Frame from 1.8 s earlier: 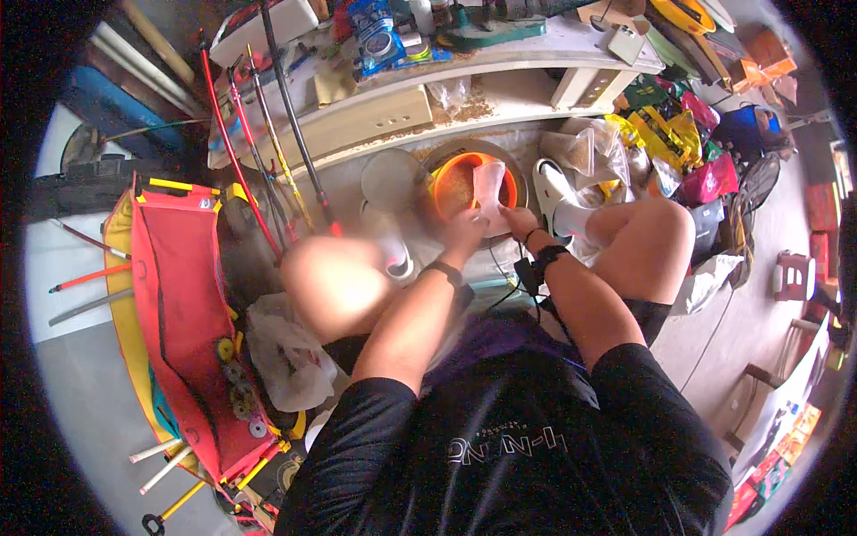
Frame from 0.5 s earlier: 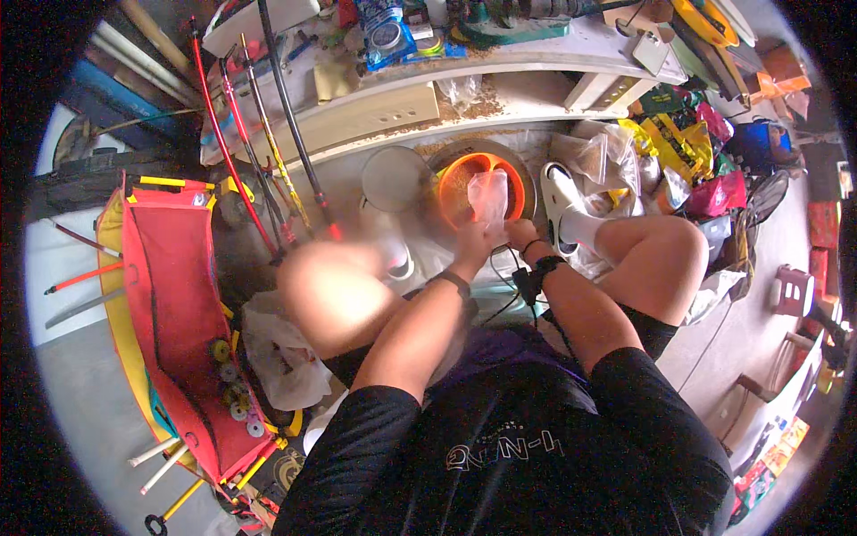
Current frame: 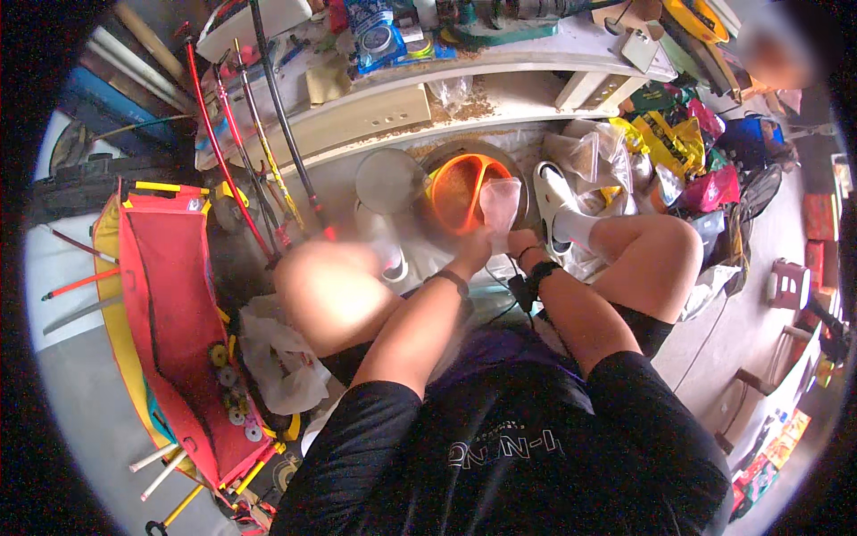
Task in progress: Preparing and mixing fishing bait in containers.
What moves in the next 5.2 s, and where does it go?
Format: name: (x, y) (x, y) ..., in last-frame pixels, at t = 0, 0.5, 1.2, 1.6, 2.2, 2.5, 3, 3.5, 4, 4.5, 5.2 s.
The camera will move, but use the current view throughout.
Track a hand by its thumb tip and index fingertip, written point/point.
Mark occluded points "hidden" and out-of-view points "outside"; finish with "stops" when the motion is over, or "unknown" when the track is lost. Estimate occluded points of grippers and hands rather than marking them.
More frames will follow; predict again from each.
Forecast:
orange and yellow-green divided bait tub: (469, 193) (469, 193) (469, 193) (469, 193) (471, 192) (471, 182) (517, 189) (521, 169) (485, 157) (484, 161) (488, 165)
small clear plastic bag: (499, 206) (492, 200) (526, 108) (523, 108) (532, 101) stops
left hand: (491, 238)/(493, 234) (496, 231)/(492, 230) (436, 233)/(433, 234) (438, 240)/(441, 241) (445, 226)/(444, 221) (437, 220)/(441, 212) (439, 220)/(439, 214) (420, 188)/(436, 164) (409, 190)/(415, 163) (410, 206)/(411, 165) (315, 169)/(343, 154)
right hand: (506, 242)/(510, 242) (498, 240)/(503, 239) (546, 120)/(547, 110) (528, 123)/(542, 121) (602, 149)/(588, 137) (604, 179)/(593, 175) (545, 199)/(541, 179) (564, 187)/(549, 172) (556, 161)/(537, 152) (556, 159)/(541, 151) (574, 178)/(551, 139)

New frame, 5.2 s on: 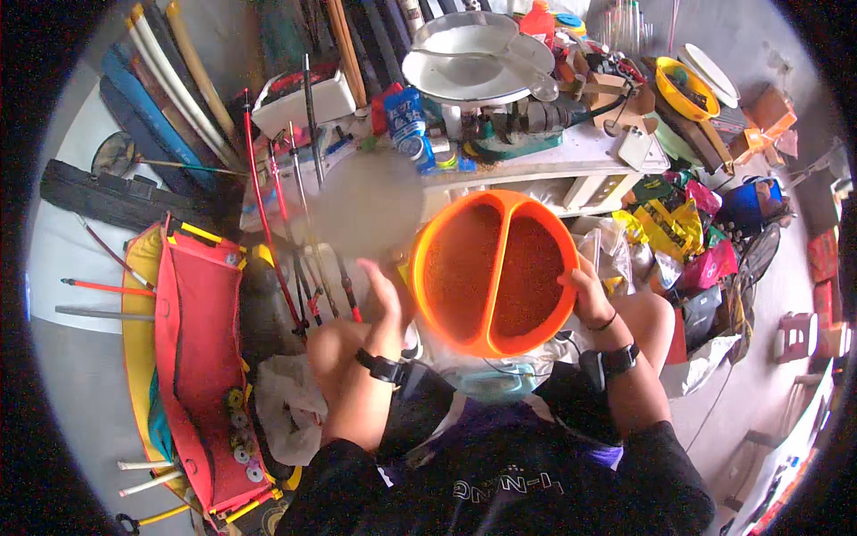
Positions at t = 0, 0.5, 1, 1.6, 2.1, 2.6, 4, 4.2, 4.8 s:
orange and yellow-green divided bait tub: (494, 272) (498, 288) (497, 293) (490, 264) (490, 264) (437, 231) (418, 225) (427, 222) (480, 241)
clear round plastic lid with tab: (475, 48) (475, 48) (475, 48) (475, 48) (475, 48) (478, 49) (482, 298) stops
left hand: (356, 259)/(378, 247) (414, 247)/(437, 254) (423, 257)/(428, 268) (419, 244)/(418, 233) (452, 292)/(454, 272) (388, 276)/(403, 263) (383, 269)/(400, 251) (390, 268)/(403, 252) (449, 283)/(435, 258)
right hand: (565, 278)/(549, 245) (562, 282)/(546, 254) (561, 282)/(545, 260) (554, 270)/(548, 242) (554, 263)/(552, 259) (526, 70)/(521, 67) (490, 326)/(489, 324) (495, 326)/(494, 321) (532, 264)/(521, 258)

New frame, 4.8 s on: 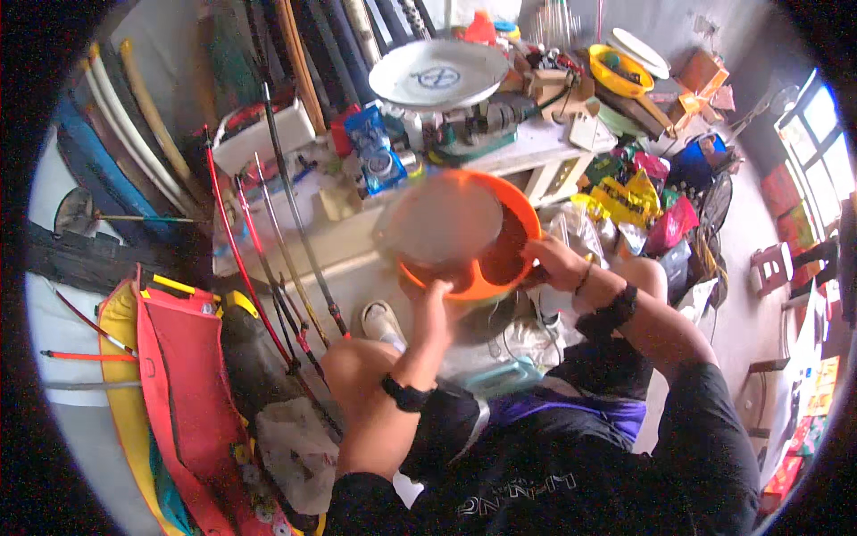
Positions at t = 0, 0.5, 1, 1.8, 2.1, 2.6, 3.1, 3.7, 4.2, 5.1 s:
orange and yellow-green divided bait tub: (466, 237) (566, 167) (438, 47) (433, 66) (439, 65) (433, 71) stops
small clear plastic bag: (498, 204) (498, 204) (498, 204) (498, 204) (498, 204) (498, 204) (494, 212) (471, 223) (445, 247) (447, 248)
left hand: (446, 281)/(424, 263) (430, 252)/(459, 252) (453, 232)/(465, 235) (450, 220)/(457, 225) (450, 222)/(455, 225) (420, 227)/(445, 244) (428, 258)/(437, 260) (453, 264)/(460, 267) (459, 259)/(467, 274) (465, 270)/(457, 270)
right hand: (520, 247)/(508, 245) (654, 194)/(628, 191) (503, 27)/(491, 28) (489, 56)/(478, 48) (508, 60)/(507, 45) (522, 186)/(507, 191) (512, 238)/(509, 233) (481, 250)/(475, 245) (503, 268)/(494, 276) (543, 244)/(540, 245)

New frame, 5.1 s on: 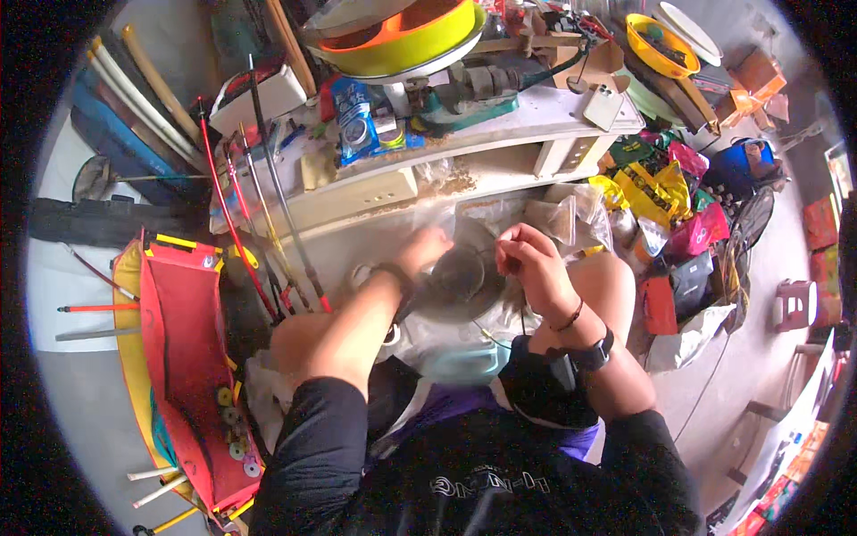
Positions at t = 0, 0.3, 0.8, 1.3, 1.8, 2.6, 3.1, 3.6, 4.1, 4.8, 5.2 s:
small clear plastic bag: (434, 220) (437, 221) (427, 239) (378, 250) (365, 239) (460, 283) (461, 279) (455, 270) (453, 280) (463, 258) (463, 261)
left hand: (449, 246)/(442, 244) (445, 236)/(443, 233) (422, 252)/(424, 248) (358, 233)/(357, 232) (363, 220)/(363, 222) (435, 299)/(435, 292) (440, 283)/(437, 277) (439, 265)/(443, 258) (429, 277)/(433, 259) (439, 268)/(443, 259) (438, 262)/(448, 239)
right hand: (506, 243)/(502, 244) (528, 221)/(522, 214) (512, 221)/(507, 213) (508, 227)/(504, 222) (496, 229)/(491, 227) (491, 270)/(484, 266) (484, 266)/(484, 265) (473, 262)/(477, 257) (477, 272)/(477, 264) (479, 276)/(478, 269) (485, 262)/(478, 246)

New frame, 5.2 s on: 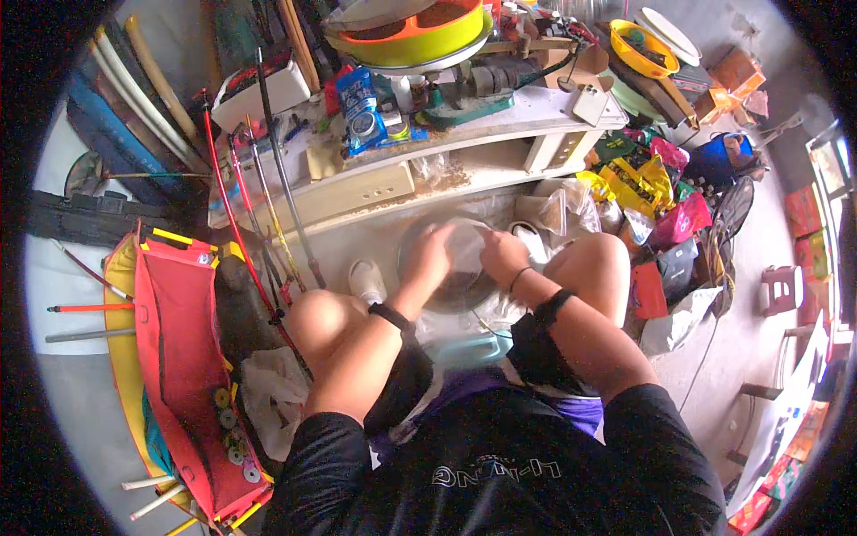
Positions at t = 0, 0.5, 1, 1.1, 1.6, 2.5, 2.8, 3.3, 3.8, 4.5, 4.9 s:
small clear plastic bag: (466, 247) (464, 237) (458, 240) (461, 240) (464, 261) (452, 265) stops
left hand: (442, 249)/(451, 226) (447, 252)/(453, 227) (434, 243)/(438, 229) (436, 244)/(442, 230) (438, 263)/(446, 252) (437, 272)/(437, 260) (442, 276)/(442, 260) (442, 269)/(439, 256) stops
right hand: (487, 247)/(479, 233) (480, 253)/(471, 216) (774, 311)/(773, 252) (786, 341)/(787, 284) (588, 330)/(574, 311) (513, 262)/(509, 265) (507, 264)/(504, 268) (497, 255)/(493, 259) (469, 224)/(469, 227) (525, 185)/(519, 181) (455, 221)/(449, 221)

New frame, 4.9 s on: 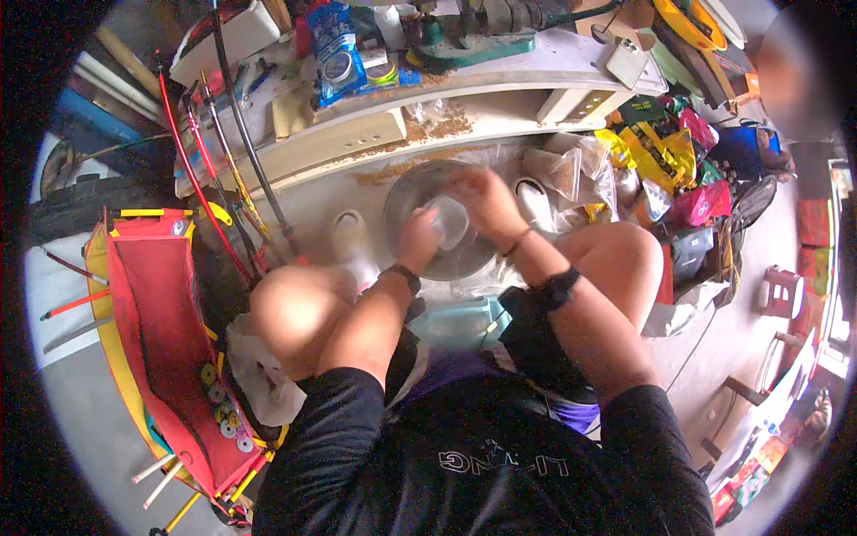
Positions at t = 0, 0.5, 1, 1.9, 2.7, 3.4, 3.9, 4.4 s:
small clear plastic bag: (449, 220) (444, 219) (444, 217) (441, 199) (439, 166) (443, 173) (432, 137) (433, 163)
clear round plastic lid with tab: (445, 228) (445, 228) (445, 228) (448, 230) (438, 204) (449, 204) (437, 197) (437, 197)
round metal basin: (443, 220) (443, 220) (443, 220) (447, 222) (438, 198) (445, 201) (437, 189) (437, 189)
left hand: (436, 229)/(435, 212) (433, 238)/(434, 217) (437, 223)/(435, 213) (422, 263)/(416, 258) (421, 168)/(411, 148) (436, 152)/(431, 154) (412, 145)/(412, 134) (415, 177)/(422, 165)
right hand: (450, 189)/(443, 187) (456, 221)/(456, 211) (462, 218)/(457, 203) (489, 221)/(507, 216) (460, 152)/(469, 132) (432, 232)/(442, 225) (477, 164)/(492, 162) (458, 160)/(465, 153)

